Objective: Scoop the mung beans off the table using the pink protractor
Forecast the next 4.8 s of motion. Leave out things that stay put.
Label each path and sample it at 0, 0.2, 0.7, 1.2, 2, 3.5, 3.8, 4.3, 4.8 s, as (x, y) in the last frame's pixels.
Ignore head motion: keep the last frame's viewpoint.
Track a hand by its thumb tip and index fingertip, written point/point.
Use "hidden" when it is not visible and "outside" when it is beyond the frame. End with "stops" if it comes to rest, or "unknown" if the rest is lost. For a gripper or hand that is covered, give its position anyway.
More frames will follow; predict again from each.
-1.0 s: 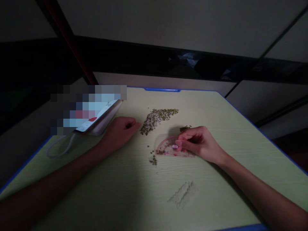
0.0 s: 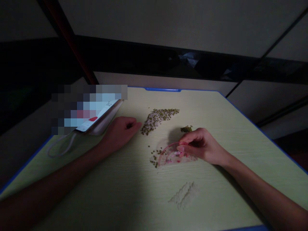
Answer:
pink protractor: (174, 155) (173, 156) (169, 162) (174, 185) (169, 160) (176, 152) (176, 155) (172, 158) (177, 152)
right hand: (176, 153)/(181, 158) (175, 153)/(182, 159) (171, 158)/(176, 164) (175, 171)/(174, 177) (170, 158)/(182, 162) (176, 151)/(182, 154) (176, 153)/(184, 157) (172, 155)/(184, 161) (177, 150)/(184, 155)

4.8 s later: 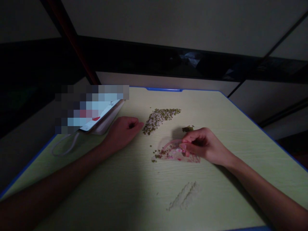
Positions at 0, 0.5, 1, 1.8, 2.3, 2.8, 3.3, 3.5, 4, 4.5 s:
pink protractor: (179, 152) (177, 151) (176, 157) (175, 154) (177, 151) (177, 151) (174, 148) (175, 149) (176, 153) (175, 150)
right hand: (178, 150)/(185, 155) (176, 150)/(183, 154) (176, 155)/(184, 159) (175, 152)/(182, 156) (178, 148)/(184, 155) (178, 147)/(184, 154) (176, 144)/(181, 150) (174, 147)/(181, 152) (176, 150)/(183, 155) (175, 147)/(181, 154)

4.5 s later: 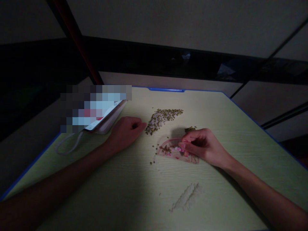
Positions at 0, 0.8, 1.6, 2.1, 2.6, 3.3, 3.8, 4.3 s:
pink protractor: (178, 151) (172, 150) (168, 152) (172, 157) (171, 156) (169, 160) (161, 162) (167, 194)
right hand: (177, 147)/(184, 155) (172, 148)/(179, 153) (170, 147)/(177, 154) (174, 151)/(181, 158) (173, 151)/(179, 156) (171, 155)/(180, 160) (164, 156)/(167, 161) (166, 178)/(164, 184)

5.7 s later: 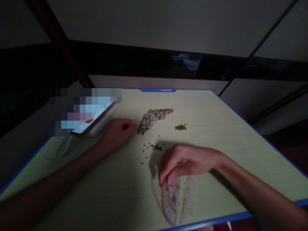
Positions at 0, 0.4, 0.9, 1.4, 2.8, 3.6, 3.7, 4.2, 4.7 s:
pink protractor: (170, 200) (182, 198) (180, 180) (185, 170) (205, 207) (219, 196) (219, 200) (216, 207) (210, 169)
small pile of white rice: (185, 198) (193, 198) (197, 196) (197, 196) (210, 218) (217, 214) (218, 216) (212, 225) hidden
right hand: (167, 184)/(163, 196) (175, 184)/(172, 195) (179, 167)/(173, 171) (185, 162)/(179, 160) (206, 196)/(197, 189) (225, 186)/(213, 182) (225, 191)/(213, 187) (222, 199)/(209, 190) (216, 166)/(208, 159)

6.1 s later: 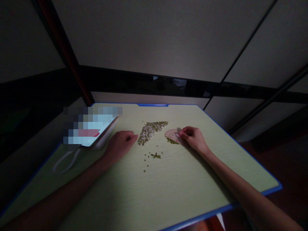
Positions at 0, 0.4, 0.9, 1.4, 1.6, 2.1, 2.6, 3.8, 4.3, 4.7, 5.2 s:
pink protractor: (175, 136) (170, 138) (165, 144) (159, 149) (155, 152) (147, 163) (133, 178) (173, 167) (155, 176) (145, 184) (137, 171)
bunch of green mung beans: (172, 141) (170, 144) (164, 151) (159, 159) (156, 162) (149, 175) (143, 186) (149, 184) (143, 190) (134, 199) (132, 203)
right hand: (178, 132)/(180, 136) (174, 133)/(176, 137) (167, 138)/(169, 142) (162, 144)/(164, 146) (158, 146)/(160, 149) (147, 158)/(150, 158) (134, 170)/(137, 170) (177, 160)/(185, 169) (162, 169)/(168, 178) (153, 174)/(158, 184) (145, 164)/(146, 166)

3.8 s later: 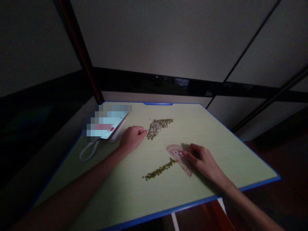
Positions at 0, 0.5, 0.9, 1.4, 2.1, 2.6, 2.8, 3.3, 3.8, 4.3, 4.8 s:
pink protractor: (179, 158) (164, 166) (156, 171) (148, 160) (141, 178) (141, 194) (141, 198) (141, 202) (142, 204) (141, 204) (144, 203)
bunch of green mung beans: (160, 171) (156, 174) (149, 180) (149, 182) (146, 194) (146, 211) (146, 215) (146, 218) (148, 217) (148, 218) hidden
right hand: (183, 152)/(191, 160) (170, 159)/(175, 167) (162, 164)/(167, 172) (155, 155)/(156, 156) (145, 170)/(148, 171) (144, 184)/(149, 184) (143, 188)/(150, 188) (143, 194)/(151, 192) (143, 195)/(150, 194) (142, 196)/(150, 197) (145, 194)/(154, 192)

